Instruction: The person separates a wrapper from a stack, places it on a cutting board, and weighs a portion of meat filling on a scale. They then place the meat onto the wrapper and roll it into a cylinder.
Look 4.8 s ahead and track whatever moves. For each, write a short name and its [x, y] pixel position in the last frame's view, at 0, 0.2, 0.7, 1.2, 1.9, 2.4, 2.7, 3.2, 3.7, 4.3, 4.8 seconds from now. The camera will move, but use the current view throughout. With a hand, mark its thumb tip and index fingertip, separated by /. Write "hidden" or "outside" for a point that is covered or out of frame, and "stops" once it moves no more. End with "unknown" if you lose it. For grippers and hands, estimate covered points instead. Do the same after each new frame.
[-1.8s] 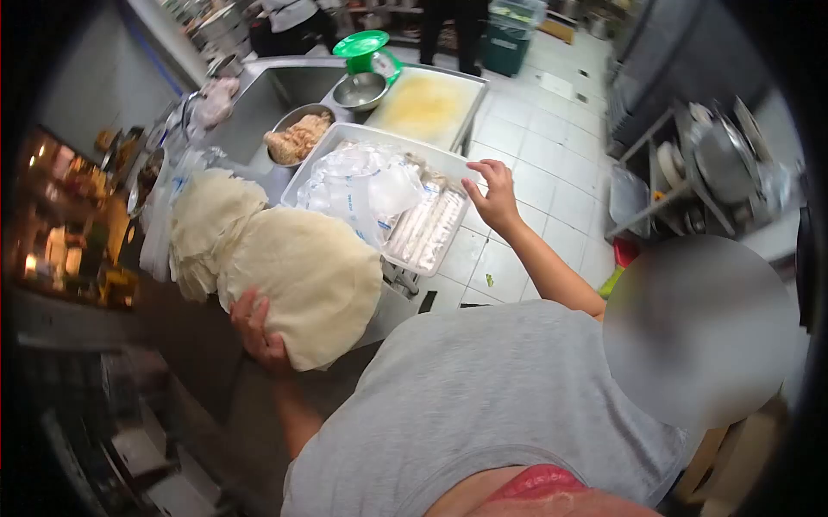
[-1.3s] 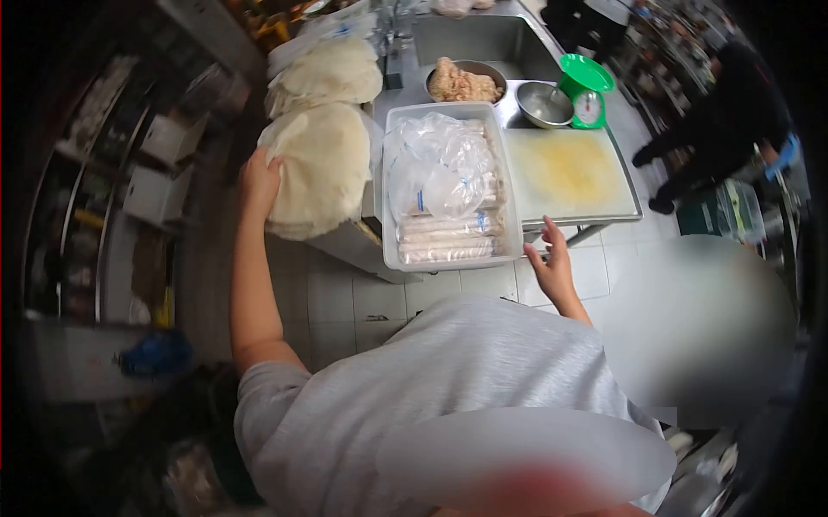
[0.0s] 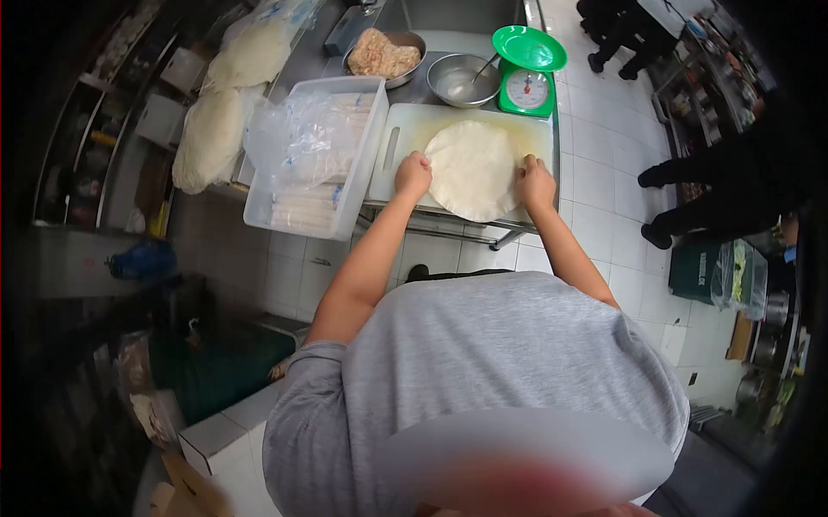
round pale spring roll wrapper: [474, 169] [472, 170] [458, 179] [455, 174] [503, 166] [491, 167] [497, 142] [501, 173] [469, 173] [470, 165] [537, 164]
round pale spring roll wrapper: hidden hidden [486, 149] [469, 158] [396, 135] [183, 88] [214, 136] stops
left hand: [431, 169]/[425, 161] [429, 173]/[421, 163] [431, 188]/[432, 190] [479, 171]/[480, 171] [341, 111]/[339, 110] [157, 64]/[150, 62] [235, 105]/[225, 96] [448, 128]/[447, 115] [474, 184]/[441, 161] [434, 165]/[421, 162] [442, 179]/[424, 161]
right hand: [523, 171]/[527, 166] [521, 168]/[522, 163] [497, 183]/[498, 172] [492, 191]/[489, 183] [542, 170]/[543, 172] [534, 173]/[527, 150] [526, 127]/[511, 100] [435, 121]/[427, 93] [488, 157]/[502, 147] [511, 157]/[517, 155] [556, 134]/[548, 125]

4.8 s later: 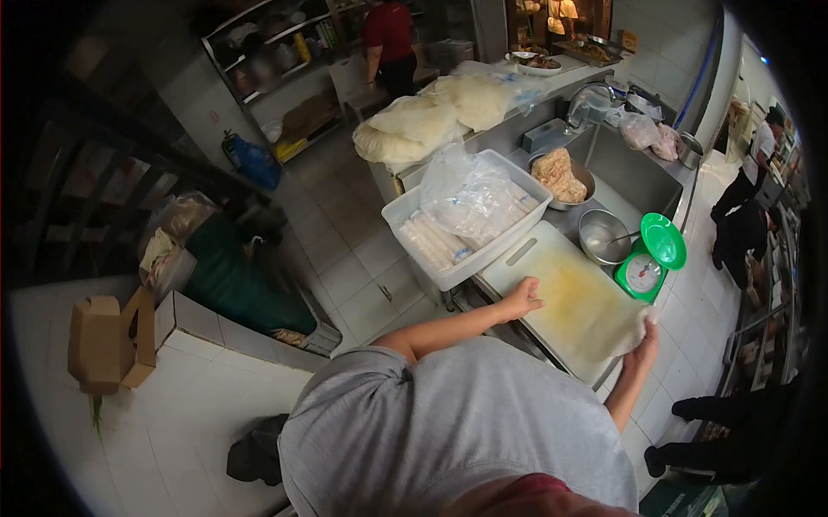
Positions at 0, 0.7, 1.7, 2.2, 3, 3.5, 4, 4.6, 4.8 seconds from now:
round pale spring roll wrapper: [616, 333] [582, 300] [577, 309] [577, 309] [583, 310] [581, 310] [570, 281] [561, 290] [589, 268]
left hand: [543, 300]/[539, 278] [340, 43]/[304, 39] [563, 279]/[565, 240] unknown
right hand: [643, 318]/[641, 309] [556, 316]/[563, 302] unknown

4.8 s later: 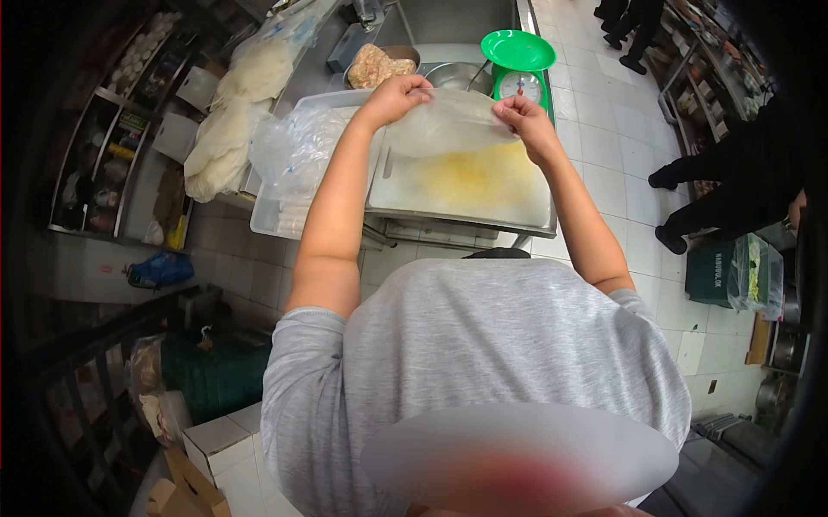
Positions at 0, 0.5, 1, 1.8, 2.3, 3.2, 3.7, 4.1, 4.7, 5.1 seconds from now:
round pale spring roll wrapper: [450, 124] [469, 171] [468, 171] [469, 175] [470, 175] [424, 158] [469, 168] [471, 180] stops
left hand: [430, 104]/[432, 98] [419, 173]/[415, 166] [427, 176]/[418, 177] [445, 209]/[425, 189] [427, 180]/[414, 178] [386, 115]/[392, 103] [422, 161]/[418, 176] [423, 192]/[416, 201] [419, 194]/[411, 197] [468, 180]/[453, 151]
right hand: [493, 110]/[493, 114] [523, 206]/[522, 203] [515, 201]/[509, 187] [480, 132]/[484, 129] [506, 153]/[515, 149] [439, 124]/[443, 118] [512, 165]/[521, 170] [521, 171]/[530, 172] [462, 176]/[459, 151] [465, 177]/[465, 147]

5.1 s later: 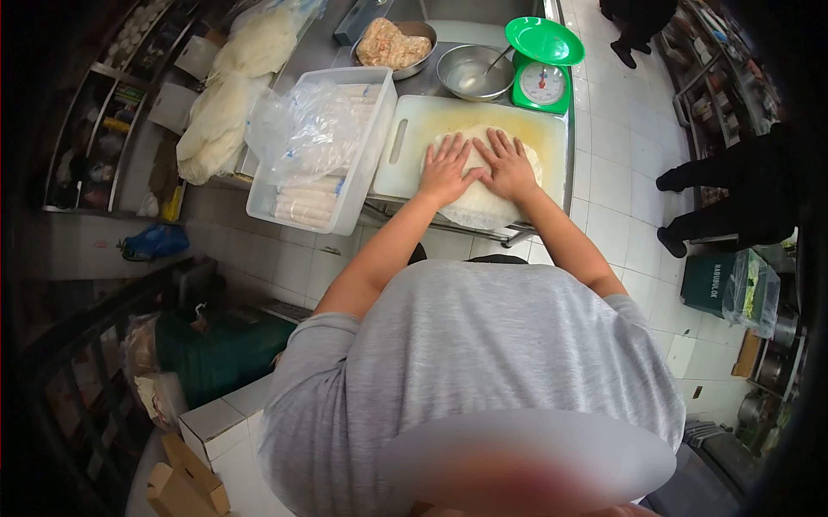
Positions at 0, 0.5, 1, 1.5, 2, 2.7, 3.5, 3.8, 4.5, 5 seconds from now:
left hand: [481, 173]/[466, 140] [467, 185]/[437, 148] [455, 184]/[433, 153] [448, 190]/[429, 158] [444, 206]/[421, 169] [425, 194]/[408, 180] [436, 216]/[444, 206] [445, 223]/[452, 206] [444, 222]/[449, 213] [440, 230]/[444, 210]
right hand: [478, 170]/[480, 138] [478, 124]/[495, 97] [455, 85]/[472, 87] [490, 174]/[524, 151] [487, 132]/[507, 124] [430, 179]/[423, 154] [508, 193]/[538, 168] [476, 112]/[500, 93] [504, 198]/[526, 170] [507, 197]/[522, 182]

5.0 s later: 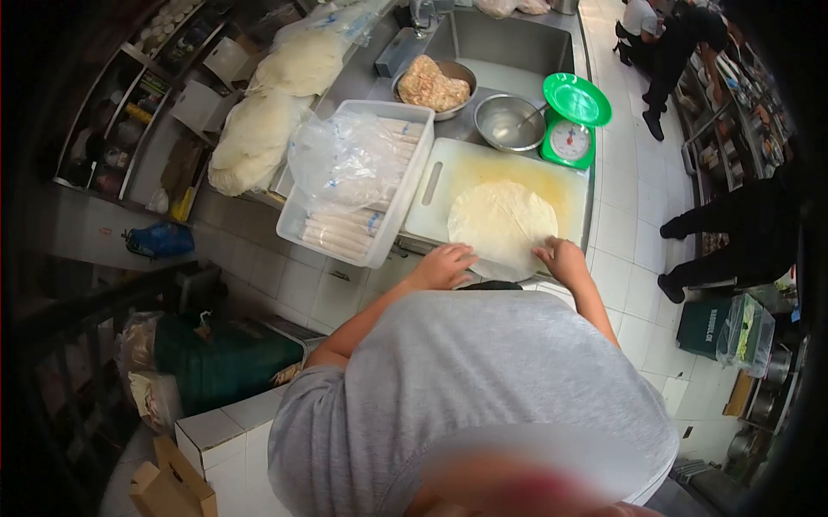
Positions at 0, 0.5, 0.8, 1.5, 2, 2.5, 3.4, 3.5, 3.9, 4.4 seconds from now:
portion of meat filling: hidden [423, 90] [423, 86] [537, 58] [578, 99] stops
left hand: [468, 274]/[474, 256] [342, 226]/[335, 209] [340, 225]/[335, 212] [341, 224]/[334, 212] [340, 219]/[334, 208] [472, 125]/[473, 135] [470, 129]/[464, 143] [465, 132]/[460, 146] [448, 178]/[445, 184] [422, 201]/[422, 204]
right hand: [532, 249]/[545, 235] [429, 98]/[419, 85] [425, 97]/[417, 92] [524, 51]/[528, 56] [571, 90]/[581, 91] [590, 78]/[592, 78] [543, 144]/[543, 129] [542, 141]/[542, 125] [556, 142]/[554, 141] [585, 150]/[583, 151]

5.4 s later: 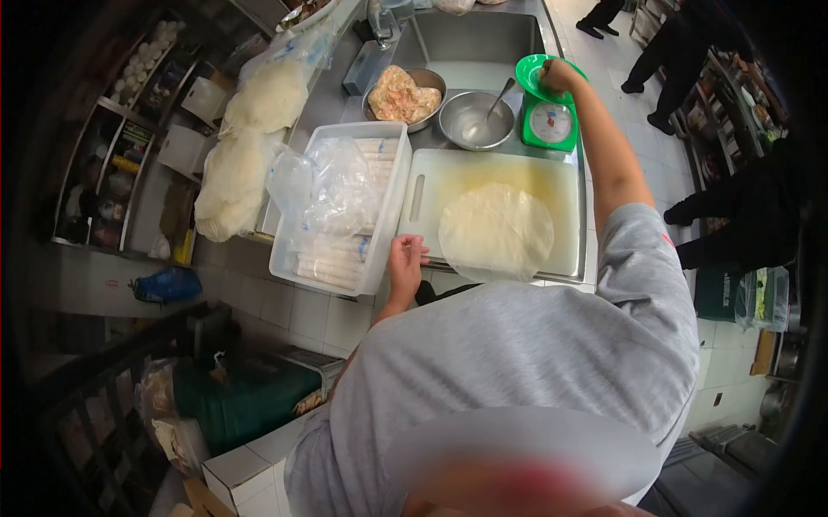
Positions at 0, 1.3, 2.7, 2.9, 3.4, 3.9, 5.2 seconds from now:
portion of meat filling: [549, 80] [479, 238] [487, 233] [487, 231] [486, 231] [487, 231] [479, 231]
left hand: [416, 240]/[416, 238] [486, 249]/[483, 221] [476, 254]/[465, 221] [476, 251]/[464, 222] [475, 248]/[464, 223] [476, 248]/[465, 222] [471, 241]/[471, 221]
right hand: [535, 77]/[541, 72] [483, 242]/[476, 230] [559, 78]/[554, 70] [558, 74]/[557, 68] [558, 88]/[548, 87] [556, 88]/[547, 94] [480, 231]/[482, 217]

